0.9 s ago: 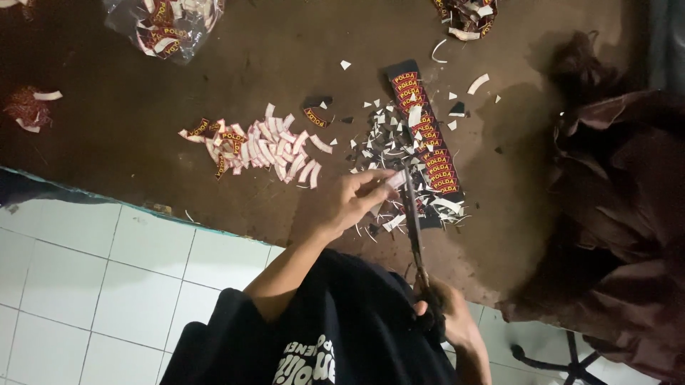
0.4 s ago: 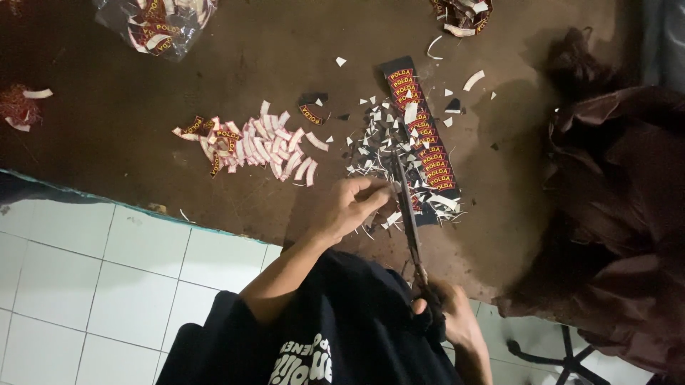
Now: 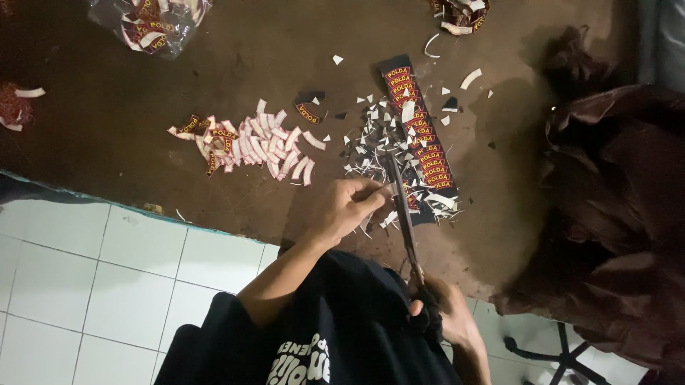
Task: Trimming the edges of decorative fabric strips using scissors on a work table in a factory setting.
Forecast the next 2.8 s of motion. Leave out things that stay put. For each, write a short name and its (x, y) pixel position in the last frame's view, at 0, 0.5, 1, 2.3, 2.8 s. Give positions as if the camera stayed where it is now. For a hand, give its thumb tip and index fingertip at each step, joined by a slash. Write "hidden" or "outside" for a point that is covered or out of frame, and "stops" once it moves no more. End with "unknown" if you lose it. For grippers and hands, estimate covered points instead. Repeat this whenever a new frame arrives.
small curved fabric strip with white backing: (381, 190) (380, 191) (380, 191) (365, 171) (362, 175)
left hand: (385, 199)/(389, 196) (387, 197)/(392, 194) (388, 200)/(395, 195) (371, 180)/(371, 178) (374, 186)/(373, 179)
right hand: (416, 305)/(415, 305) (410, 301)/(415, 304) (413, 302)/(418, 305) (410, 310)/(409, 308) (400, 300)/(403, 302)

